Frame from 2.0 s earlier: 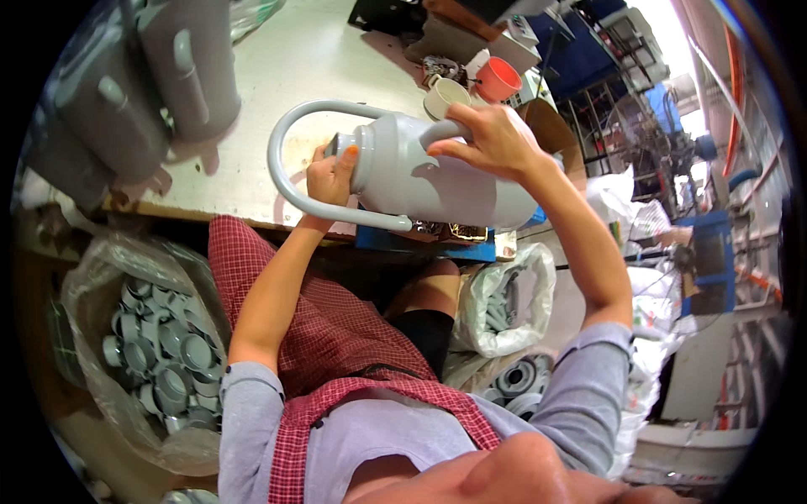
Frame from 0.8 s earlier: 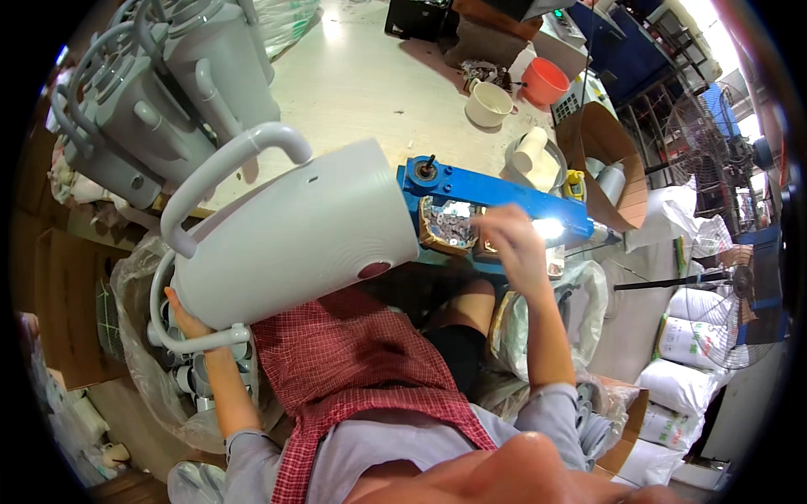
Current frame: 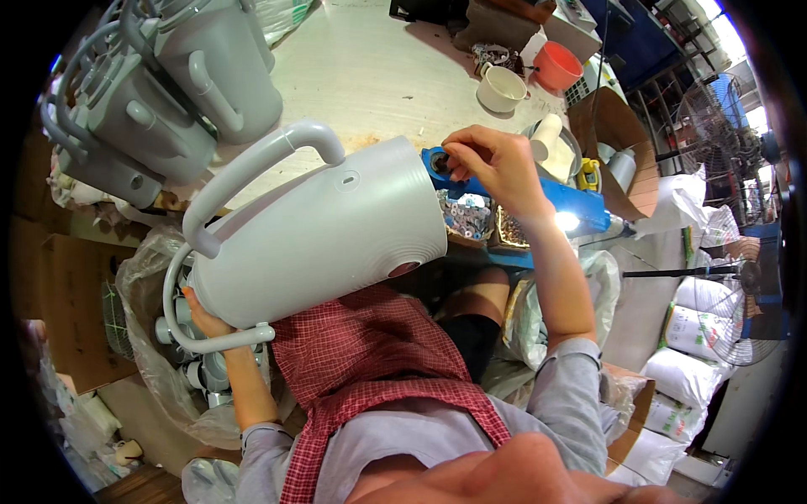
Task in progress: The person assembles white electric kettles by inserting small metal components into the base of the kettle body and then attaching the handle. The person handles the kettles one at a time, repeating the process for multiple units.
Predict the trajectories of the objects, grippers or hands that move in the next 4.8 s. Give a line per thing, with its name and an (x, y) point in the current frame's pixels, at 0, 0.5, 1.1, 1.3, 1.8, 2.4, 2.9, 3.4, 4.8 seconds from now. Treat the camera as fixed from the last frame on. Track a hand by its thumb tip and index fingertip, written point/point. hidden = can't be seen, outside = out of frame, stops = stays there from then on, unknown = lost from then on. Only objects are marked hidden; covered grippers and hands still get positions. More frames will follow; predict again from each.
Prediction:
grey kettle body with carry handle: (322, 234) (314, 246) (322, 249) (327, 250) (326, 247) (304, 241) (309, 254) (317, 259) (305, 269)
left hand: (183, 293)/(200, 268) (183, 304)/(200, 278) (186, 305)/(207, 281) (192, 303)/(216, 282) (190, 302)/(207, 279) (171, 300)/(190, 273) (177, 309)/(196, 280) (183, 310)/(203, 285) (178, 325)/(194, 300)
right hand: (453, 148)/(450, 147) (466, 173)/(465, 141) (452, 150)/(454, 143) (447, 147)/(452, 142) (459, 155)/(456, 146) (565, 245)/(563, 240) (504, 217)/(507, 210) (512, 218)/(512, 211) (479, 205)/(482, 192)

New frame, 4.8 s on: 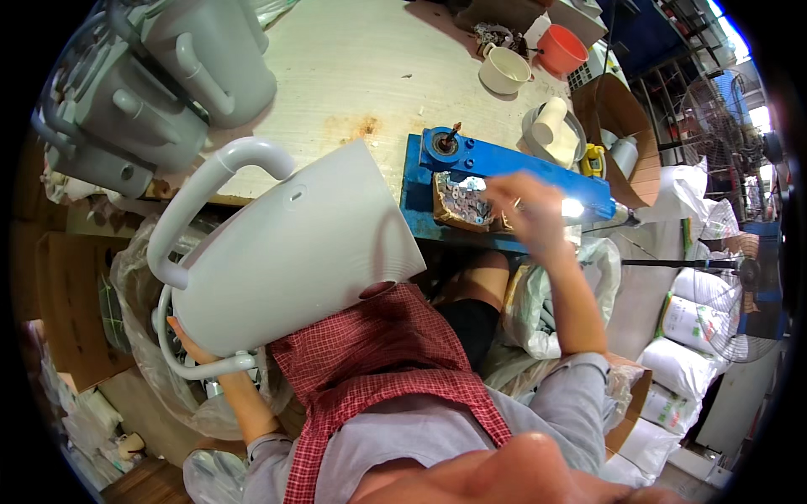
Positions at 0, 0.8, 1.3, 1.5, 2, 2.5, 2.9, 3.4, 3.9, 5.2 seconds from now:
grey kettle body with carry handle: (300, 255) (312, 227) (324, 207) (324, 208) (369, 170) (381, 172) stops
left hand: (171, 318)/(186, 292) (170, 289)/(193, 265) (173, 267)/(198, 249) (173, 268)/(200, 248) (194, 212)/(225, 196) (217, 200)/(247, 192) (213, 194)/(244, 195) (210, 185)/(243, 183) (211, 183)/(243, 181) (213, 177)/(243, 171)
right hand: (483, 188)/(486, 175) (492, 147)/(490, 133) (483, 135)/(478, 119) (480, 136)/(472, 120) (503, 185)/(507, 175) (507, 197)/(512, 191) (446, 101)/(448, 54) (459, 116)/(449, 78) (451, 119)/(443, 84) (457, 109)/(445, 75)

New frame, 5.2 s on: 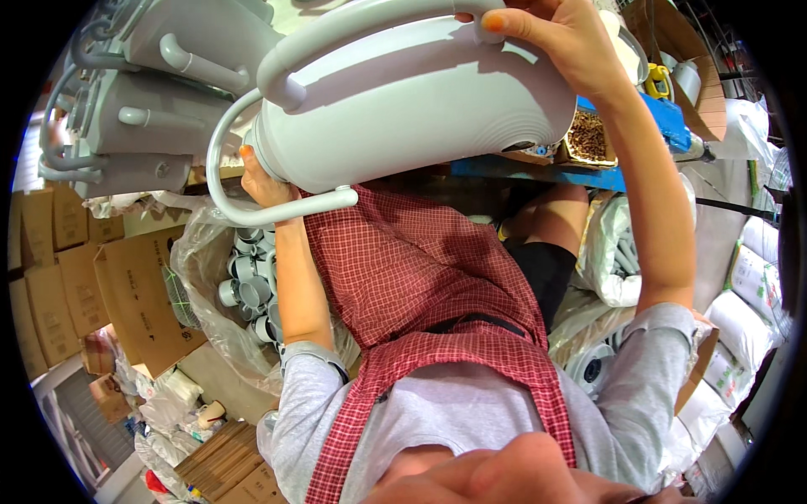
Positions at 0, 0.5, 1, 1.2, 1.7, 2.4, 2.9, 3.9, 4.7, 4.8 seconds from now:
grey kettle body with carry handle: (410, 103) (415, 104) (403, 119) (366, 121) (380, 97) (362, 225) (389, 228) (373, 277) (355, 308) (359, 313)
round grey kettle base cap: hidden hidden hidden hidden hidden (620, 222) (559, 263) (545, 220) (513, 209) (513, 211)
left hand: (239, 151)/(272, 137) (243, 149)/(278, 139) (230, 153)/(255, 140) (230, 147)/(252, 137) (223, 171)/(247, 146) (238, 268)/(240, 250) (251, 274)/(273, 253) (208, 318)/(229, 289) (200, 385)/(201, 339) (202, 389)/(202, 344)
right hand: (481, 20)/outside (486, 32)/outside (487, 40)/(483, 6) (438, 45)/(433, 8) (640, 267)/(653, 239) (607, 307)/(660, 242) (526, 337)/(580, 277) (541, 251)/(526, 206) (542, 235)/(501, 211) (541, 232)/(500, 211)

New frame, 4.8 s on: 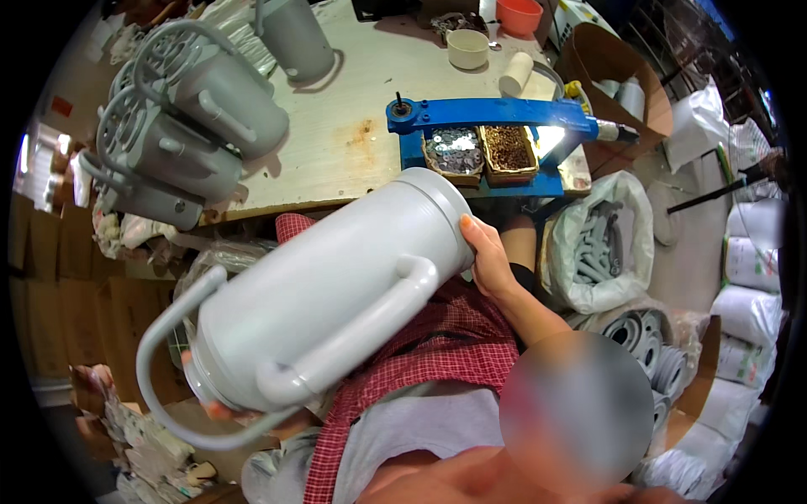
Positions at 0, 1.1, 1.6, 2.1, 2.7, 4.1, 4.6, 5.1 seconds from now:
grey kettle body with carry handle: (328, 292) (312, 248) (314, 248) (316, 274) (305, 253) (206, 155) (218, 154) (218, 154)
grey kettle body with carry handle: (298, 40) (298, 40) (298, 40) (298, 40) (298, 40) (298, 40) outside (279, 207)
round grey kettle base cap: (444, 208) (419, 176) (423, 195) (437, 238) (411, 199) (205, 194) (205, 198) hidden
left hand: (188, 366)/(197, 331) (187, 322)/(198, 298) (190, 314)/(206, 294) (181, 327)/(201, 282) (180, 309)/(195, 291) (158, 109)/(155, 123) (107, 153)/(101, 153) (144, 120)/(150, 93)
right hand: (465, 216)/(438, 214) (439, 204)/(423, 179) (425, 218)/(425, 180) (490, 217)/(458, 163) (418, 204)/(408, 188) outside unknown

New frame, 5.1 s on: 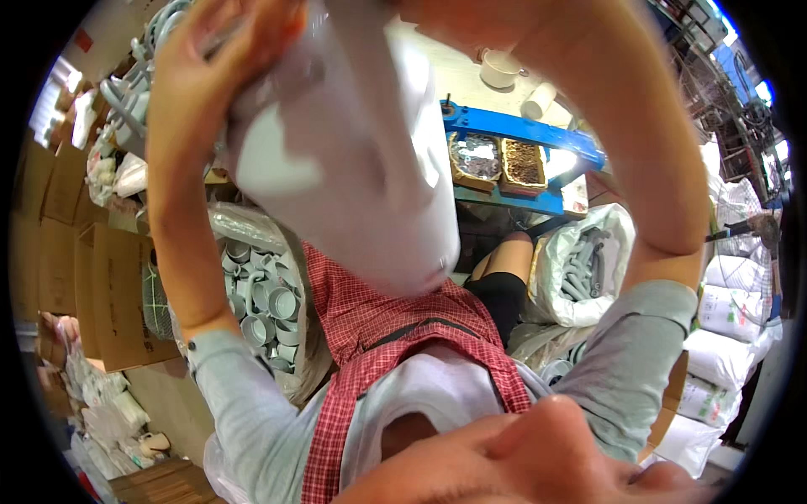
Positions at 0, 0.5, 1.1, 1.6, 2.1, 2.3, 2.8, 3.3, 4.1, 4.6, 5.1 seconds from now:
grey kettle body with carry handle: (353, 164) (374, 255) (388, 255) (393, 262) (361, 272) (369, 266) (368, 275) (364, 282) (346, 226) (361, 199) (363, 192)
small brass screw: hidden hidden hidden hidden hidden hidden (486, 102) (463, 101) (466, 93) stops
small metal washer plate: hidden hidden hidden hidden hidden hidden hidden hidden hidden (495, 109) (473, 96)
left hand: (263, 27)/(260, 8) (345, 165)/(347, 125) (370, 156)/(373, 119) (347, 169)/(358, 139) (288, 206)/(288, 211) (294, 200)/(290, 206) (277, 217)/(277, 205) (264, 232)/(270, 227) (217, 244)/(230, 231) (235, 227)/(247, 214) (238, 222)/(249, 209)
right hand: (183, 69)/(297, 59) (645, 234)/(628, 215) (624, 328)/(607, 298) (635, 279)/(604, 266) (526, 175)/(526, 166) (527, 175)/(528, 168) (496, 118)/(493, 110) (468, 98)/(468, 98) (498, 170)/(498, 167) (502, 115)/(500, 108) (486, 105)/(483, 89)

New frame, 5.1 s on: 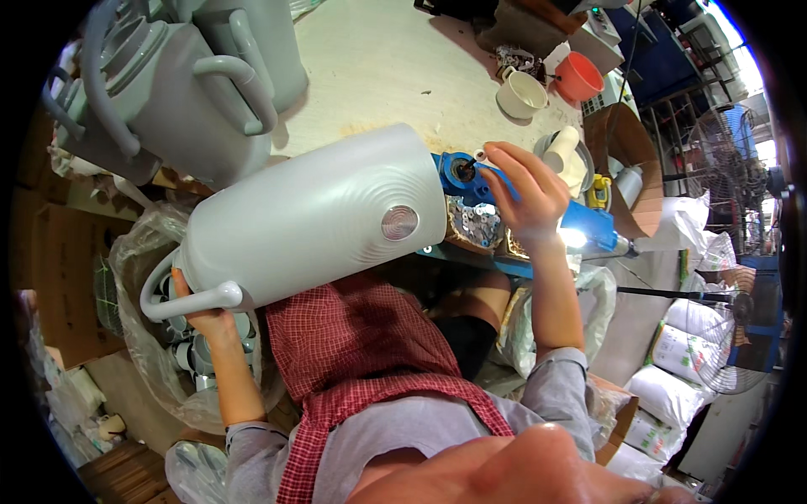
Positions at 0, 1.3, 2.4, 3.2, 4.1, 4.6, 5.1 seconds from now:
grey kettle body with carry handle: (318, 217) (491, 192) (457, 176) (485, 190) (474, 186) (469, 182) (463, 180)
grey curved side handle: hidden hidden (576, 321) (553, 169) (520, 153) (516, 155) (514, 155)
left hand: (173, 275)/(185, 253) (374, 195)/(378, 211) (321, 148)/(346, 140) (382, 159)/(387, 183) (400, 166)/(396, 186) (407, 166)/(398, 184) (409, 169)/(400, 186)
right hand: (493, 169)/(497, 151) (584, 256)/(584, 247) (564, 327)/(574, 322) (565, 250)/(554, 236) (512, 164)/(493, 135) (510, 166)/(490, 143) (510, 172)/(489, 143)

